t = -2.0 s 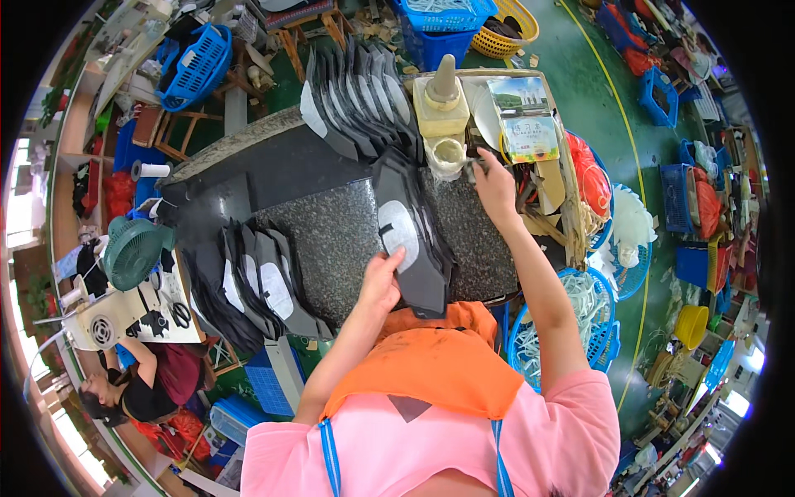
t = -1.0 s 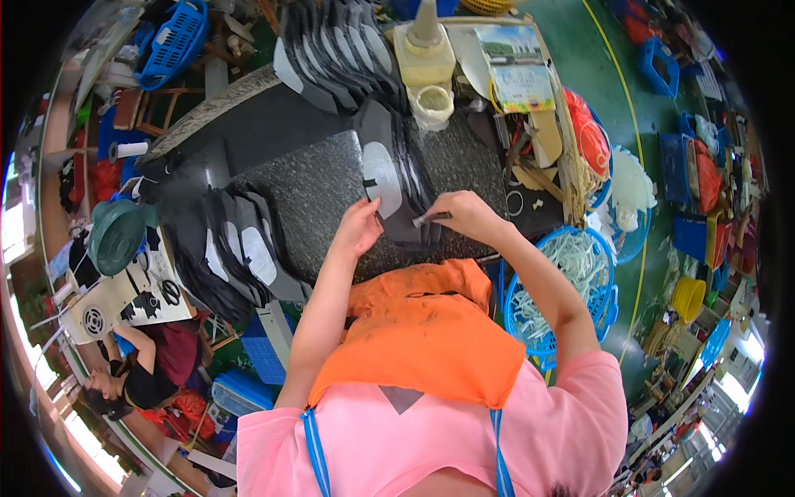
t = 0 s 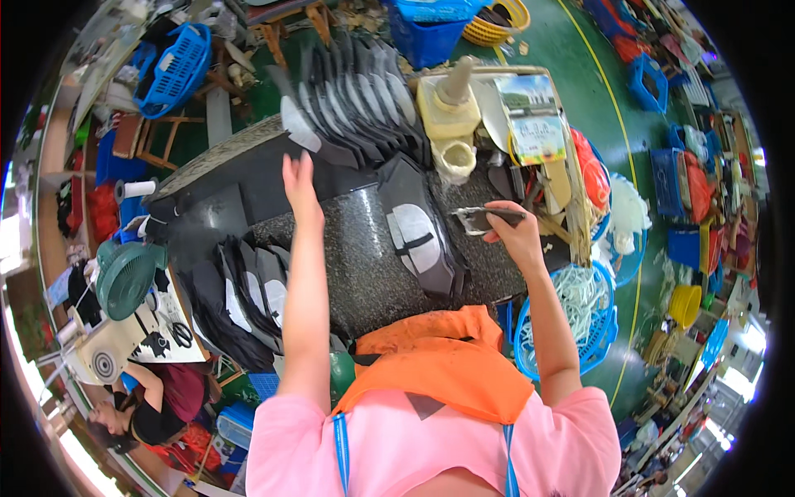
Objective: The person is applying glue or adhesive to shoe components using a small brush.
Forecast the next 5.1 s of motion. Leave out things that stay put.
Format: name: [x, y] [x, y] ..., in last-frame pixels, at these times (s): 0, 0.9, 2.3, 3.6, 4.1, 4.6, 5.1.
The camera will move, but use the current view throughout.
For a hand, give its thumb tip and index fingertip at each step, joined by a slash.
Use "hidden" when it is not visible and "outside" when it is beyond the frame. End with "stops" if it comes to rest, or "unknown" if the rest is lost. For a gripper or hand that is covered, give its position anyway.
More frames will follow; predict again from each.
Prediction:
small glue brush: [487, 217] [468, 270] [467, 263] [473, 221] [482, 160] [463, 256] [461, 243]
gray shoe piece with white patch: [419, 236] [421, 233] [416, 226] [293, 130] stops
left hand: [303, 158]/[295, 153] [415, 261]/[406, 254] [400, 228]/[403, 209] [291, 140]/[292, 131] [416, 261]/[410, 258] [411, 252]/[411, 251] [412, 252]/[415, 245]
right hand: [492, 216]/[490, 207] [473, 271]/[466, 261] [465, 264]/[449, 248] [475, 224]/[472, 213] [483, 164]/[490, 145] [465, 257]/[459, 248] [464, 253]/[460, 245]

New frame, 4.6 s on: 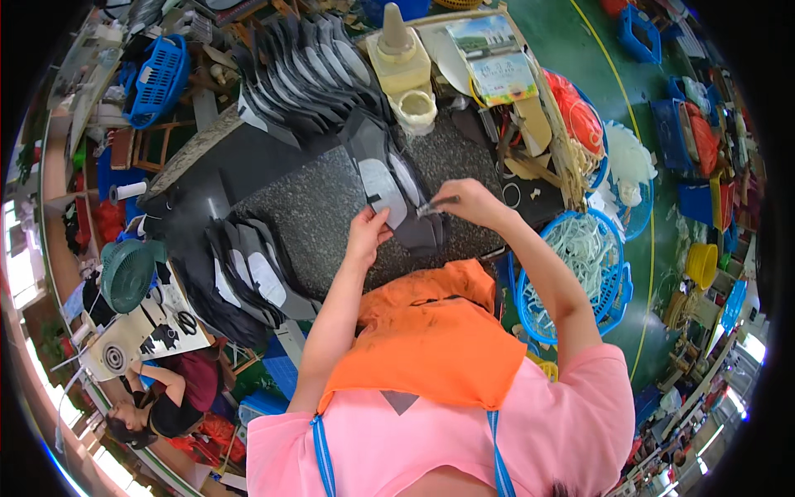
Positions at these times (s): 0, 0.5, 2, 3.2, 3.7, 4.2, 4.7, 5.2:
small glue brush: [437, 205] [431, 191] [427, 100] [388, 137] [434, 212] [406, 118] [273, 89] [441, 103]
gray shoe piece with white patch: [384, 191] [385, 191] [244, 113] [244, 113] [244, 113] [244, 113] hidden hidden
gray shoe piece with white patch: hidden hidden [398, 184] [387, 191] [383, 187] [346, 183] [241, 117] [233, 122]
left hand: [386, 209]/[387, 209] [384, 207]/[388, 201] [404, 212]/[402, 208] [389, 202]/[393, 198] [381, 198]/[388, 192] [346, 201]/[343, 182] [245, 120]/[244, 111] [340, 189]/[335, 180]
right hand: [438, 206]/[430, 197] [434, 200]/[429, 192] [446, 211]/[440, 211] [400, 142]/[393, 132] [442, 219]/[434, 213] [408, 120]/[404, 109] [283, 93]/[266, 83] [441, 102]/[440, 97]

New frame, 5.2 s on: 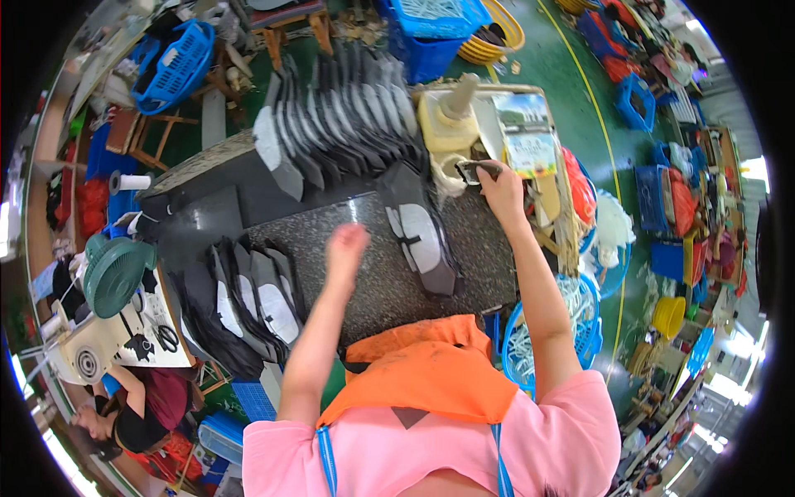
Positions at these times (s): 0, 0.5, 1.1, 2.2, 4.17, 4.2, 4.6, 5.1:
small glue brush: [477, 171] [462, 204] [466, 257] [466, 203] [457, 167] [460, 168] [454, 206] [462, 254]
gray shoe piece with white patch: [421, 236] [426, 237] [420, 233] [419, 233] [266, 141] stops
gray shoe piece with white patch: hidden hidden hidden hidden [410, 215] [407, 210] [412, 244] [411, 242]
left hand: [366, 235]/[360, 223] [415, 246]/[411, 253] [408, 243]/[403, 250] [404, 229]/[418, 227] [396, 205]/[400, 206] [399, 201]/[399, 199] [409, 251]/[406, 248] [411, 251]/[409, 244]
right hand: [480, 171]/[478, 166] [465, 203]/[460, 199] [470, 264]/[465, 256] [467, 212]/[464, 198] [464, 171]/[461, 159] [466, 172]/[463, 161] [455, 209]/[449, 199] [462, 263]/[456, 254]

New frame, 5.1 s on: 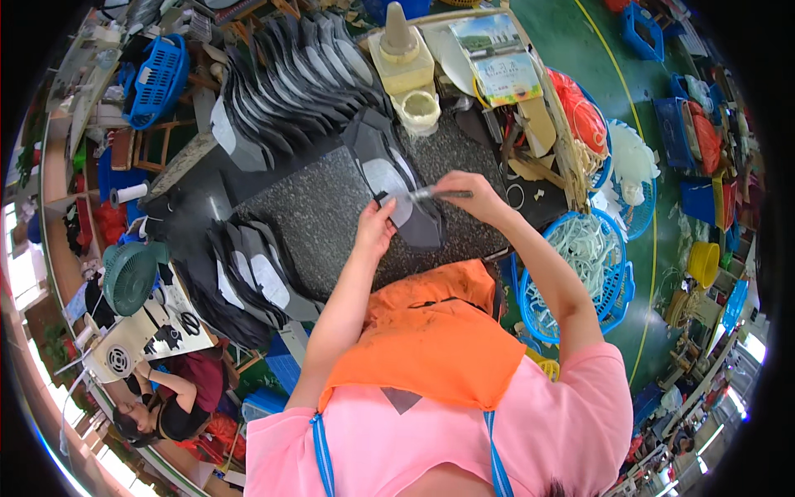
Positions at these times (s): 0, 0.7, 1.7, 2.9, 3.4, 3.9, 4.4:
small glue brush: [440, 194] [387, 119] [452, 118] [416, 118] stops
gray shoe piece with white patch: [389, 190] [373, 188] [221, 138] stops
gray shoe piece with white patch: hidden [402, 176] [401, 177] [373, 157] [380, 149] [348, 216] [301, 200]
gray shoe piece with white patch: hidden hidden hidden [415, 206] [425, 210] [371, 164] [405, 173]
left hand: [393, 200]/[392, 193] [362, 193]/[368, 180] [409, 200]/[399, 202] [357, 145]/[371, 143] [357, 138]/[368, 136] [335, 226]/[340, 218] [292, 217]/[285, 201]
right hand: [445, 205]/[437, 196] [400, 119]/[404, 116] [458, 122]/[457, 112] [428, 185]/[418, 183] [429, 193]/[427, 190] [389, 171]/[374, 144] [439, 148]/[455, 122]

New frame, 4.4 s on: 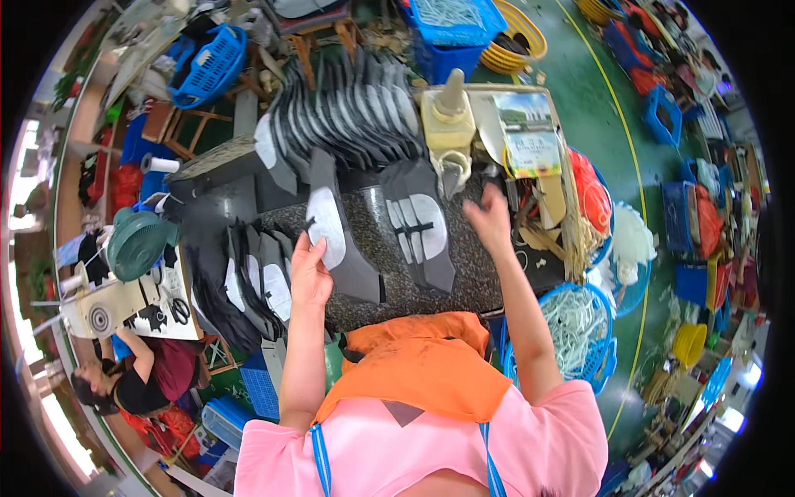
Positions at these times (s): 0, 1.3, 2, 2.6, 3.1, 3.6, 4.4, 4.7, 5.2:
small glue brush: [452, 174] [464, 247] [435, 178] [466, 164] [466, 164] [467, 167] [451, 263] [439, 258] [465, 169]
gray shoe piece with white patch: [329, 227] [267, 145] [267, 145] hidden hidden hidden hidden hidden hidden
gray shoe piece with white patch: [429, 226] [414, 232] [404, 231] [271, 152] [270, 150] [270, 150] [270, 150] [270, 150] hidden
gray shoe piece with white patch: hidden hidden [432, 229] [432, 229] [423, 231] [408, 190] [412, 236] [411, 238] [307, 198]
left hand: [324, 240]/[319, 224] [411, 246]/[415, 243] [396, 242]/[403, 234] [264, 152]/[256, 149] [424, 244]/[417, 250] [405, 210]/[411, 206] [404, 253]/[408, 254] [402, 250]/[407, 248] [309, 224]/[300, 206]
right hand: [464, 210]/[483, 190] [462, 256]/[459, 244] [442, 184]/[443, 179] [485, 188]/[501, 189] [449, 254]/[446, 255] [462, 162]/[470, 155] [454, 272]/[449, 266] [441, 268]/[436, 262] [470, 174]/[472, 166]

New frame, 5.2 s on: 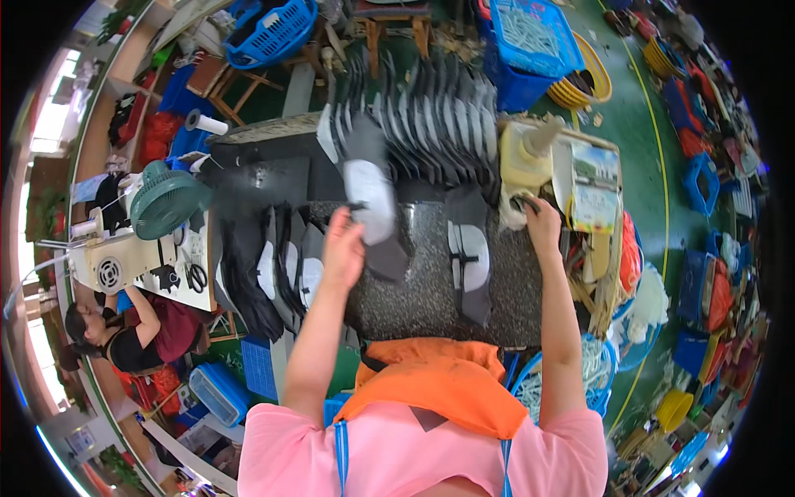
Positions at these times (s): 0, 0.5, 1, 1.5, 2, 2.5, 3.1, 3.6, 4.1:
small glue brush: [527, 203] [544, 221] [510, 272] [505, 300] [515, 234] [506, 228] [528, 205] [490, 201] [501, 295]
gray shoe piece with white patch: [370, 201] [324, 118] hidden hidden hidden hidden hidden hidden hidden
gray shoe piece with white patch: [473, 256] [473, 256] [470, 256] [467, 254] [462, 256] [458, 246] [305, 124] [318, 119] hidden
gray shoe piece with white patch: hidden hidden hidden hidden hidden hidden [471, 261] [465, 255] [456, 253]
left hand: [361, 226]/[353, 204] [313, 127]/[315, 121] [457, 281]/[450, 270] [449, 271]/[444, 260] [447, 253]/[451, 253] [436, 223]/[446, 223] [293, 136]/[296, 121] [458, 282]/[454, 267] [450, 267]/[448, 262]
right hand: [526, 206]/[529, 197] [545, 232]/[553, 218] [506, 270]/[504, 259] [499, 297]/[495, 289] [505, 236]/[506, 224] [503, 233]/[497, 222] [534, 209]/[535, 197] [485, 209]/[488, 198] [495, 297]/[493, 289]

